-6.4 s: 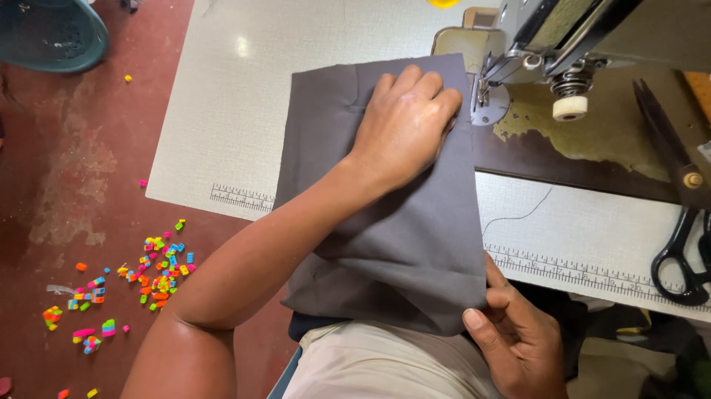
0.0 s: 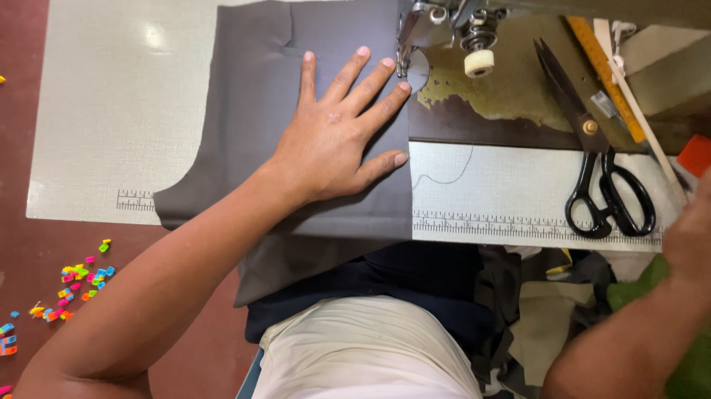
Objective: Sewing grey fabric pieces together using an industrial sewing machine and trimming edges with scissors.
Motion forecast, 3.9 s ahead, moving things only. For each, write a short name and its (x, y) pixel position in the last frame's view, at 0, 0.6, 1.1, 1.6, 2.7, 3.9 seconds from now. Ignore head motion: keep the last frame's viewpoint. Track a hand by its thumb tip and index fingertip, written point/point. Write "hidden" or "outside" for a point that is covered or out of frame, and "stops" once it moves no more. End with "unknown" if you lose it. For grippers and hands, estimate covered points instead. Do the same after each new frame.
grey fabric piece: (311, 150) (318, 149) (327, 148) (328, 147) (319, 150) (315, 134)
left hand: (405, 158)/(405, 88) (409, 231)/(388, 215) (397, 220)/(384, 219) (403, 215)/(392, 223) (408, 154)/(400, 104) (404, 133)/(393, 85)
right hand: (700, 195)/(699, 174) (467, 270)/(495, 215) (419, 240)/(427, 192) (417, 244)/(426, 193) (413, 258)/(421, 193) (395, 213)/(420, 172)

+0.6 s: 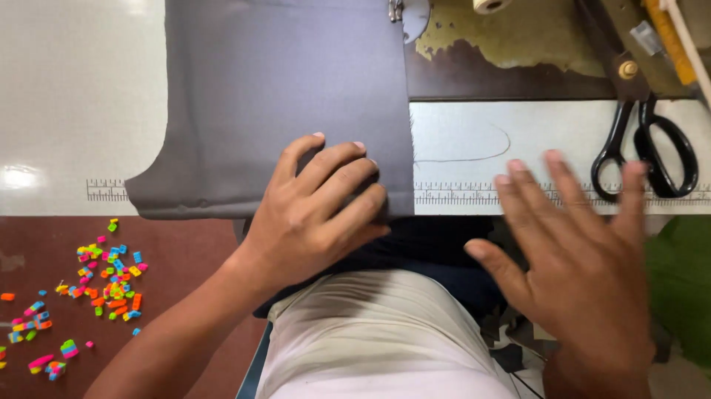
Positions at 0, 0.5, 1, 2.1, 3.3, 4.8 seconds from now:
grey fabric piece: (283, 122) (293, 120) (295, 119) (287, 122) (282, 102) (279, 100)
left hand: (397, 213)/(373, 195) (382, 201)/(367, 200) (389, 195)/(377, 204) (395, 118)/(382, 56) (390, 92)/(374, 32) (389, 88)/(362, 27)
right hand: (466, 248)/(499, 184) (410, 222)/(418, 164) (407, 226)/(417, 165) (402, 243)/(410, 166) (381, 191)/(408, 141) (387, 139)/(401, 75)

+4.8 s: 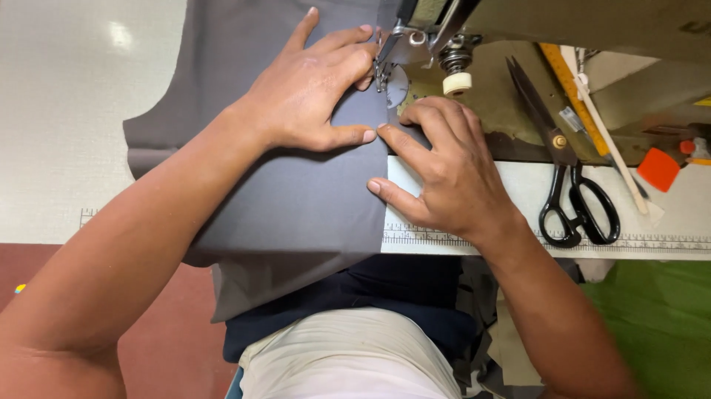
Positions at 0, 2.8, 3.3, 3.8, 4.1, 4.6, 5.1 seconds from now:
grey fabric piece: (278, 144) (287, 98) (211, 112) (178, 198) (187, 214) (185, 202) (188, 211)
large black tailor's scissors: (561, 151) (561, 151) (561, 151) (565, 152) (561, 161) (424, 279) (274, 264)
left hand: (371, 140)/(351, 92) (388, 96)/(387, 11) (305, 40)/outside (290, 178)/(281, 100) (284, 183)/(262, 106) (291, 203)/(245, 126) (308, 215)/(260, 140)

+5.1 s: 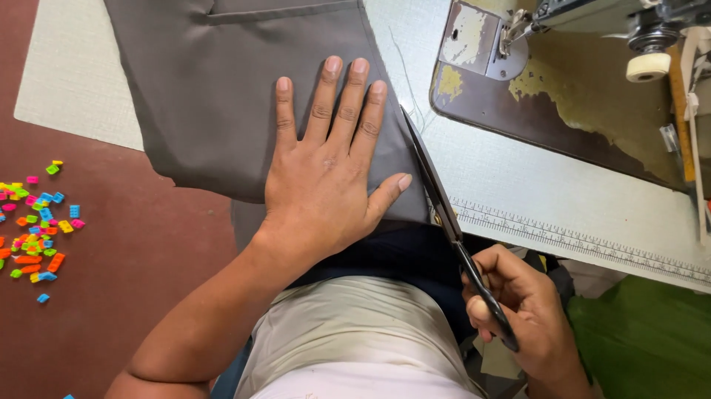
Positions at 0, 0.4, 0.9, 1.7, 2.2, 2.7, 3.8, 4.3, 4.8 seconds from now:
grey fabric piece: (283, 144) (280, 141) (281, 142) (306, 159) (304, 170) (302, 170) (303, 171) (289, 179) (235, 138)
large black tailor's scissors: (450, 224) (446, 211) (443, 198) (473, 206) (479, 233) (430, 214) (424, 220) (433, 231) (576, 207)
left hand: (410, 177)/(382, 83) (411, 175)/(382, 80) (412, 177)/(382, 82) (396, 186)/(366, 94) (402, 199)/(359, 111) (398, 195)/(359, 112) (403, 196)/(358, 113) (402, 205)/(356, 113) (298, 92)/outside
right hand: (469, 300)/(467, 288) (465, 299)/(465, 290) (457, 289)/(463, 279) (501, 311)/(482, 292) (542, 338)/(511, 328) (446, 293)/(449, 282) (425, 304)/(450, 298) (432, 300)/(448, 293) (525, 252)/(547, 247)

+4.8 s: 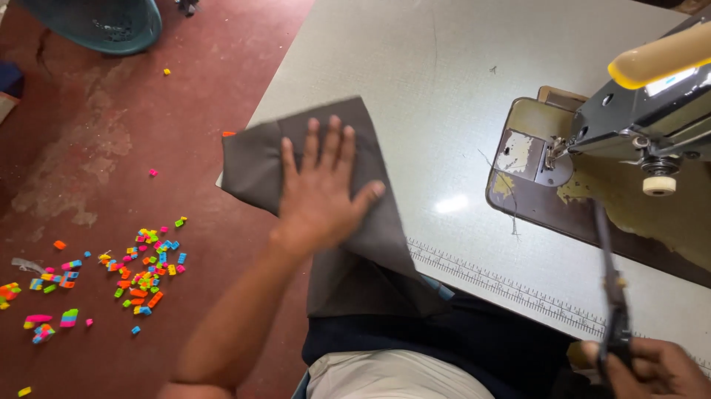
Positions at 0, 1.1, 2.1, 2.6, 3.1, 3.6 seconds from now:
grey fabric piece: (333, 211) (314, 140) (354, 186) (346, 184) (362, 193) (397, 137)
large black tailor's scissors: (614, 294) outside stops
left hand: (382, 184)/(348, 127) (396, 178)/(393, 121) (253, 196)/(261, 192) (199, 102)/(185, 108) (224, 188)/(234, 174) (345, 9)/(324, 29)
right hand: (583, 347)/(608, 346) (526, 273)/(572, 215) (444, 248)/(420, 193) (431, 252)/(415, 197) (443, 280)/(431, 222) (371, 238)/(412, 173)

